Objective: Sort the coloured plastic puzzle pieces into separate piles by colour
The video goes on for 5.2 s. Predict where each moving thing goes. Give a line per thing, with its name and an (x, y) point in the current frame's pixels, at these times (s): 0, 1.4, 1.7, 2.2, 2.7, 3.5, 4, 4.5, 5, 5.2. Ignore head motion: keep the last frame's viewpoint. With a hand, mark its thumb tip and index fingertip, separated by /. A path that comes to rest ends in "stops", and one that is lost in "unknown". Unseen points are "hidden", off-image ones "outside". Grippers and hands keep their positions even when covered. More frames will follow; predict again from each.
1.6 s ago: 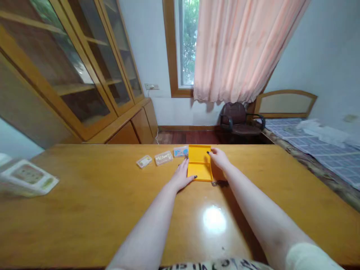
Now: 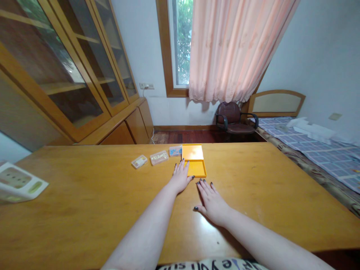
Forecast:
small dark puzzle piece: hidden hidden hidden hidden (195, 185) (195, 179) (201, 169) stops
small dark puzzle piece: hidden hidden hidden hidden hidden hidden (189, 179) (187, 172) (186, 169) (185, 169)
left hand: (192, 176)/(188, 162) (190, 182)/(192, 183) (191, 181)/(192, 183) (188, 171)/(190, 171) (186, 170)/(188, 168) (187, 180)/(187, 182) (188, 179)/(187, 180) (187, 177)/(188, 173) (187, 177)/(188, 176) (191, 184)/(192, 182)
right hand: (195, 208)/(196, 185) (198, 185)/(197, 188) (198, 184)/(197, 186) (198, 185)/(198, 188) (199, 184)/(201, 189) (198, 181)/(198, 183) (201, 181)/(201, 181) (205, 185)/(204, 188) stops

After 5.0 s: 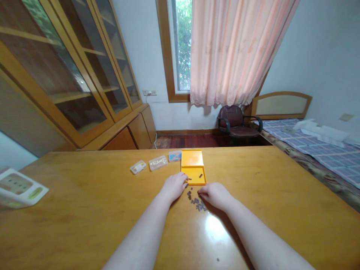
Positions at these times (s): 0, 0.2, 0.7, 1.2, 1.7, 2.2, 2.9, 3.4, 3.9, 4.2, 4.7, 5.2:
small dark puzzle piece: hidden hidden (201, 193) (202, 180) stops
small dark puzzle piece: hidden hidden hidden hidden (188, 190) (188, 178) stops
small dark puzzle piece: hidden hidden hidden hidden hidden hidden hidden hidden hidden (199, 194) (200, 179) (196, 176)
left hand: (186, 184)/(187, 182) (190, 191)/(191, 189) (190, 192)/(191, 193) (190, 191)/(190, 193) (187, 192)/(189, 193) (187, 181)/(189, 182) (187, 191)/(187, 190) stops
right hand: (202, 195)/(201, 197) (203, 193)/(203, 197) (203, 192)/(204, 196) (205, 180)/(203, 180) (199, 195)/(198, 195) (199, 197)/(199, 200) (202, 194)/(204, 194) (202, 195)/(202, 197) (203, 195)/(203, 199) (201, 196)/(202, 199) (203, 181)/(202, 182) (208, 194)/(206, 193)

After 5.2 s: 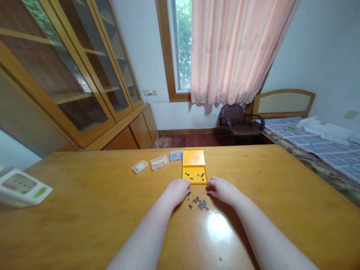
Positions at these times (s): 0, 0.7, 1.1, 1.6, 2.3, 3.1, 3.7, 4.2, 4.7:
left hand: (188, 191)/(188, 192) (187, 191)/(188, 192) (187, 192)/(187, 193) (186, 190)/(187, 192) (185, 182)/(187, 180) (184, 191)/(183, 194) (188, 188)/(190, 186) (187, 193)/(187, 195) (188, 190)/(187, 193)
right hand: (210, 193)/(208, 192) (211, 190)/(210, 194) (207, 190)/(210, 188) (208, 191)/(206, 194) (208, 186)/(209, 188) (205, 201)/(202, 200) (200, 196)/(199, 199) (202, 193)/(201, 194) (201, 191)/(202, 194)

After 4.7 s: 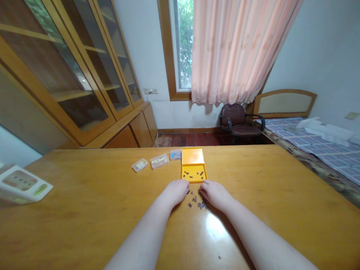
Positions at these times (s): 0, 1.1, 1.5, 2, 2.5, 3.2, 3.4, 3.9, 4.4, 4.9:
left hand: (188, 188)/(187, 192) (186, 191)/(187, 193) (186, 189)/(187, 192) (189, 192)/(191, 190) (190, 193)/(190, 195) (193, 194)/(194, 193) (193, 195)/(198, 196) (192, 195)/(196, 197) (193, 197)/(197, 199) (193, 195)/(194, 197)
right hand: (201, 190)/(202, 193) (202, 189)/(203, 192) (204, 178)/(203, 178) (208, 195)/(205, 195) (208, 196)/(204, 198) (206, 183)/(205, 185) (207, 179)/(204, 178) (204, 194)/(200, 196) (204, 193)/(202, 196) (205, 177)/(203, 176)

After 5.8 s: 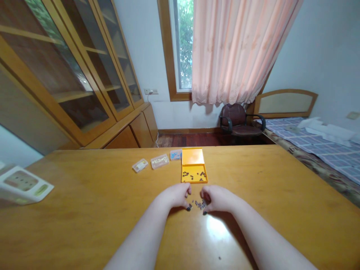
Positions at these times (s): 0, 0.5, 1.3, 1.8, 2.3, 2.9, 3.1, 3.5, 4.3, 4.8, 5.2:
left hand: (188, 211)/(190, 195) (191, 194)/(192, 196) (187, 180)/(189, 176) (193, 195)/(195, 195) (192, 192)/(192, 195) (190, 188)/(190, 190) (186, 178)/(189, 177) (188, 196)/(187, 193) (189, 180)/(189, 180) (193, 187)/(195, 189) (191, 180)/(192, 180)
right hand: (205, 215)/(204, 200) (199, 196)/(198, 196) (200, 193)/(200, 195) (202, 191)/(201, 194) (202, 191)/(201, 193) (201, 192)/(201, 195) (201, 192)/(201, 195) (201, 191)/(200, 193) (201, 192)/(201, 196) (201, 189)/(200, 191) (204, 179)/(201, 179)

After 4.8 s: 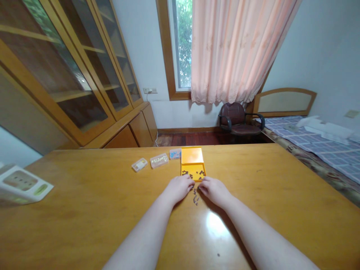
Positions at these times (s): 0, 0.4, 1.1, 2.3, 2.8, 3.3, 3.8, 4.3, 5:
left hand: (193, 186)/(194, 187) (190, 179)/(192, 179) (190, 188)/(192, 188) (194, 191)/(197, 190) (192, 190)/(194, 191) (192, 186)/(192, 188) (193, 187)/(195, 187) (192, 194)/(198, 195) (192, 184)/(193, 186)
right hand: (200, 188)/(199, 190) (203, 178)/(201, 177) (209, 191)/(203, 191) (204, 189)/(203, 191) (206, 189)/(202, 191) (204, 188)/(202, 191) (206, 185)/(206, 188) (206, 187)/(206, 191) (204, 189)/(200, 190)

